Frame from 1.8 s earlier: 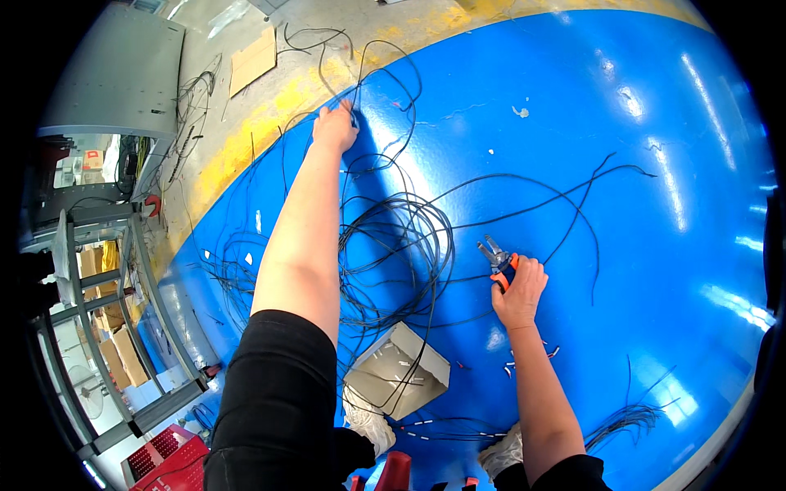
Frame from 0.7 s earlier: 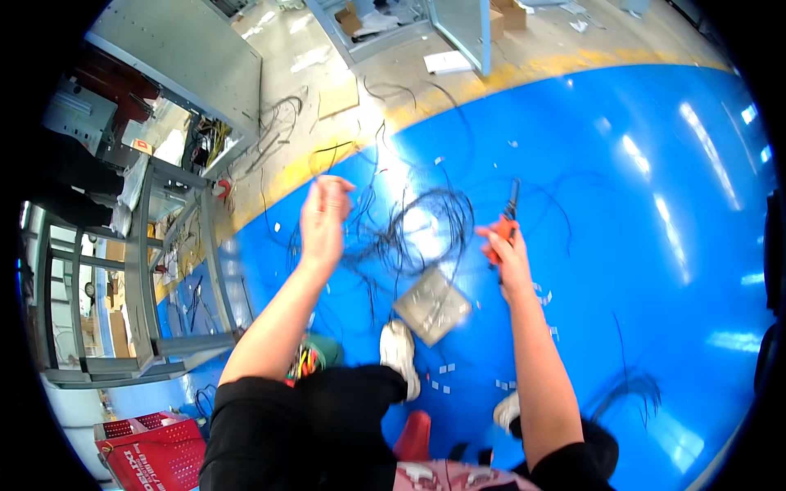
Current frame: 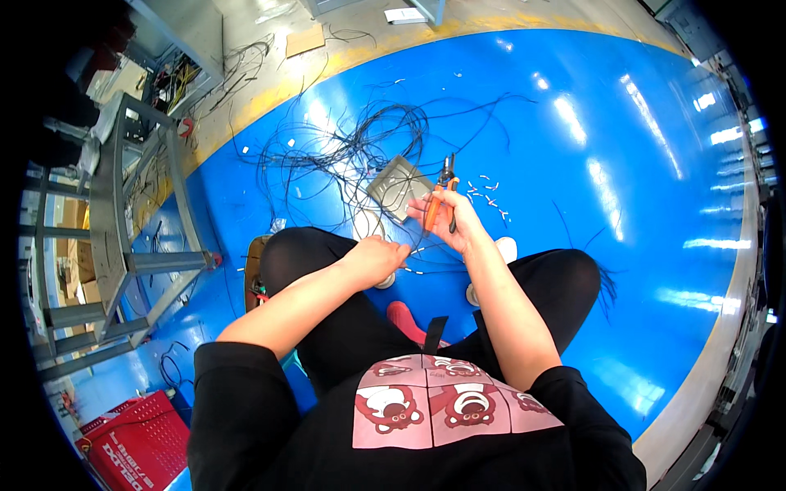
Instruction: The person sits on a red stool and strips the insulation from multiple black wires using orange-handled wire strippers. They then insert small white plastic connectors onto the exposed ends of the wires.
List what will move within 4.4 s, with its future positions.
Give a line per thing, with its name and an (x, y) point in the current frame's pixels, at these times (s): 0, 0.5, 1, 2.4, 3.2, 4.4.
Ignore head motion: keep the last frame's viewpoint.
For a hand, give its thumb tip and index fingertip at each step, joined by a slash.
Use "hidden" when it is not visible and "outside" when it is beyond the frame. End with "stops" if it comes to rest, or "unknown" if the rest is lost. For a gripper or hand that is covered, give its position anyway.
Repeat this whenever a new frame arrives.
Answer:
orange-handled wire strippers: (443, 193) (482, 178) (459, 198) (525, 145) (510, 229) (513, 223)
single black wire: (415, 245) (424, 231) (375, 169) (492, 183) (509, 212) (487, 223)
left hand: (404, 265)/(398, 254) (402, 237)/(411, 214) (381, 130)/(406, 133) (494, 185)/(488, 194) (508, 216)/(508, 220) (484, 233)/(488, 223)
right hand: (436, 192)/(429, 191) (461, 201)/(462, 182) (440, 226)/(440, 203) (506, 171)/(514, 160) (510, 243)/(508, 239) (503, 234)/(504, 233)

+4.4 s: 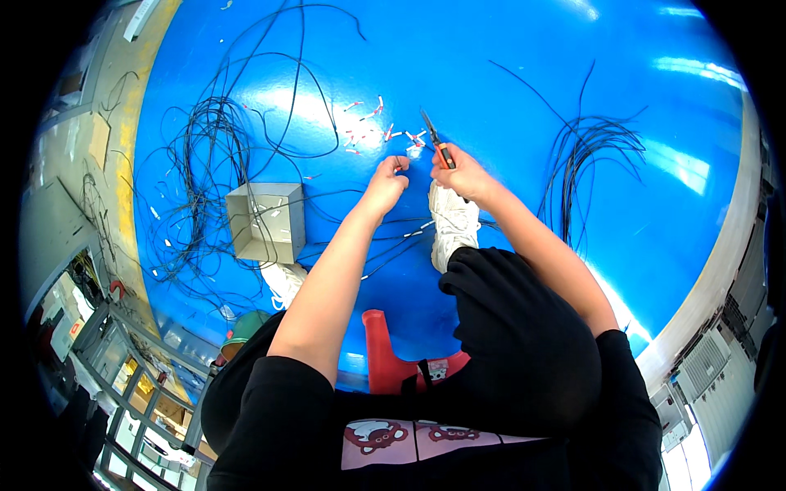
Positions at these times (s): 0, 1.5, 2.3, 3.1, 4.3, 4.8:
orange-handled wire strippers: (438, 145) (417, 170) (428, 170) (443, 160) (410, 164) (414, 167)
single black wire: hidden hidden (335, 132) (265, 107) (378, 141) (391, 161)
left hand: (405, 184)/(406, 158) (404, 166)/(401, 168) (366, 139)/(366, 144) (273, 97)/(273, 92) (391, 156)/(388, 151) (398, 163)/(395, 161)
right hand: (431, 175)/(433, 166) (427, 200)/(426, 183) (437, 196)/(441, 194) (449, 187)/(442, 180) (414, 193)/(412, 175) (420, 199)/(422, 196)

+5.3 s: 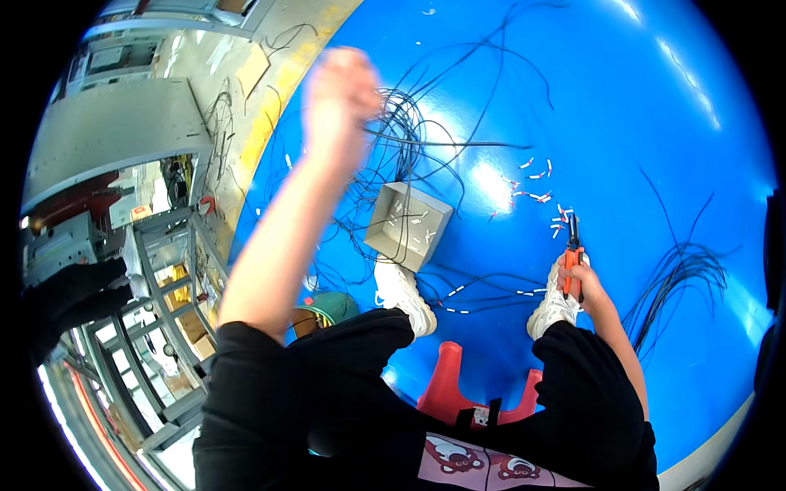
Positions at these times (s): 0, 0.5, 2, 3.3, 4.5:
orange-handled wire strippers: (574, 255) (578, 257) (571, 227) (551, 247) (577, 253)
tangled coil of black wires: (391, 141) (391, 141) (391, 141) (391, 141) (296, 172)
left hand: (347, 54)/(362, 69) (207, 259)/(192, 268) (536, 173)/(532, 172) (545, 223)/(537, 205) (285, 150)/(270, 130)
right hand: (564, 270)/(562, 263) (573, 271)/(569, 261) (562, 252)/(557, 234) (546, 266)/(545, 256) (571, 270)/(567, 259)

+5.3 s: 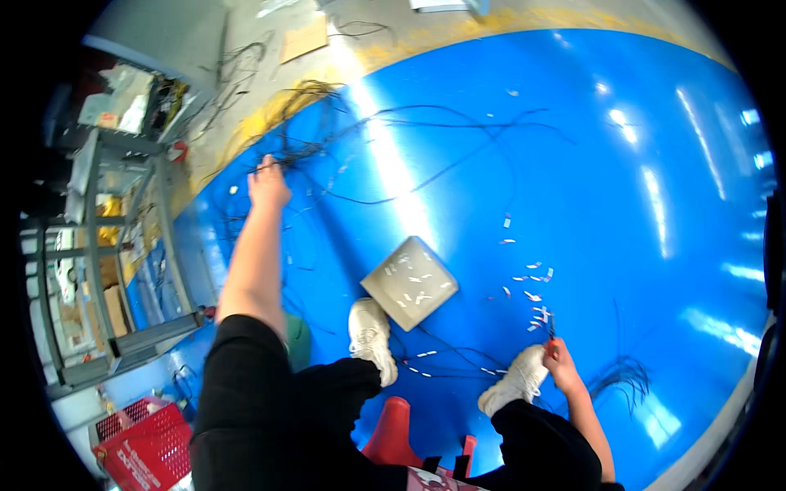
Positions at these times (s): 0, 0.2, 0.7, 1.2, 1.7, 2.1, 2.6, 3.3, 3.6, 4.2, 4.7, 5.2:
orange-handled wire strippers: (551, 331) (525, 317) (373, 256) (373, 230) (365, 242) stops
pair of black wires: hidden hidden hidden hidden hidden (613, 352) (613, 354) (561, 369) (542, 352) (559, 348) (563, 353) (597, 345)
left hand: (280, 190)/(274, 165) (317, 228)/(323, 208) (378, 348)/(385, 335) (372, 348)/(382, 333) (355, 333)/(365, 323) (392, 311)/(397, 287) (503, 406)/(510, 387) (567, 338)/(565, 331) (541, 322)/(545, 320) (554, 355)/(554, 354) (562, 358)/(558, 361) (529, 309)/(533, 307)
right hand: (540, 360)/(543, 349) (523, 339)/(526, 313) (383, 271)/(382, 244) (349, 258)/(345, 245) (568, 328)/(567, 319) (562, 402)/(562, 401) (602, 364)/(613, 362) (555, 384)/(554, 380) (538, 387)/(534, 386) (557, 350)/(551, 340) (567, 349)/(559, 342) (592, 346)/(582, 346)

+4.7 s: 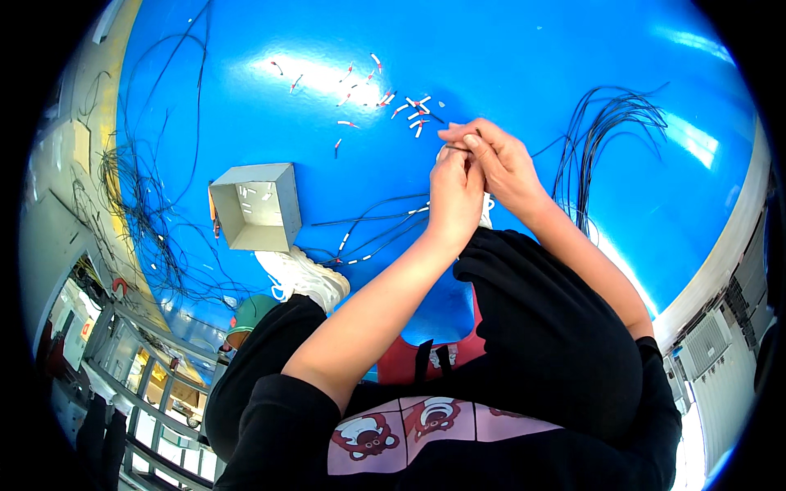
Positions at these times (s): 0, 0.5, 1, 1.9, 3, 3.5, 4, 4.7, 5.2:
pair of black wires: (462, 149) (514, 104) (480, 124) (493, 98) (230, 410) (254, 416) (236, 429) (253, 420) (298, 418)
small white connector sleeve: hidden hidden hidden (426, 122) (226, 417) (248, 420) (228, 425) (244, 421) (266, 407)
small white connector sleeve: hidden hidden hidden hidden (248, 433) (261, 433) (252, 435) (256, 429) (178, 400)
left hand: (478, 151)/(477, 157) (399, 117)/(403, 111) (400, 107)/(403, 99) (426, 130)/(426, 112) (215, 442)/(219, 419) (230, 442)/(234, 419) (217, 446)/(218, 420) (228, 439)/(225, 413) (158, 405)/(156, 384)
right hand: (467, 139)/(448, 136) (510, 109)/(496, 117) (482, 127)/(471, 134) (441, 118)/(434, 124) (233, 415)/(263, 399) (263, 424)/(287, 400) (236, 433)/(262, 406) (246, 427)/(284, 405) (243, 418)/(288, 390)

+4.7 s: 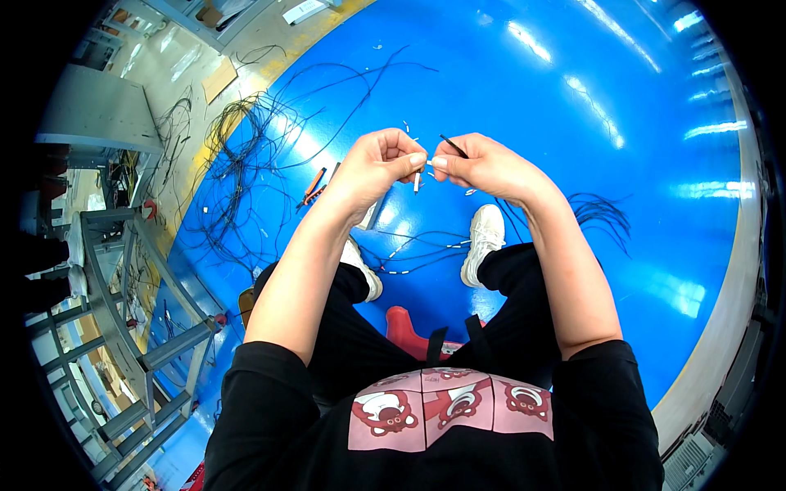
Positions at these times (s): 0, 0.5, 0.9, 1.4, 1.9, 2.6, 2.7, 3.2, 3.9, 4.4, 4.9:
pair of black wires: (454, 147) (477, 145) (458, 128) (468, 134) (493, 109) (443, 152) (465, 122) (484, 101) (470, 110) (479, 114) (479, 113)
small white connector sleeve: (430, 162) (457, 150) (429, 128) (440, 141) (431, 137) (419, 133) (428, 127) hidden hidden (435, 124) (439, 121)
small white connector sleeve: (416, 182) (380, 150) hidden hidden hidden hidden (397, 139) (440, 112) (421, 115) (425, 124) (430, 122)
left hand: (427, 154)/(422, 156) (393, 131)/(390, 131) (423, 119)/(418, 119) (254, 124)/(254, 126) (214, 306)/(215, 308) (310, 162)/(314, 143) (396, 136)/(403, 118) (434, 109)/(441, 108) (422, 119)/(423, 112) (435, 133)/(427, 120) (435, 126)/(434, 119)
right hand: (433, 161)/(440, 178) (448, 147)/(454, 164) (429, 127)/(424, 145) (434, 138)/(433, 156) (459, 113)/(455, 123) (416, 136)/(417, 148) (428, 127)/(429, 142) (465, 103)/(468, 123) (453, 117)/(459, 127) (445, 122)/(448, 129) (447, 117)/(450, 126)

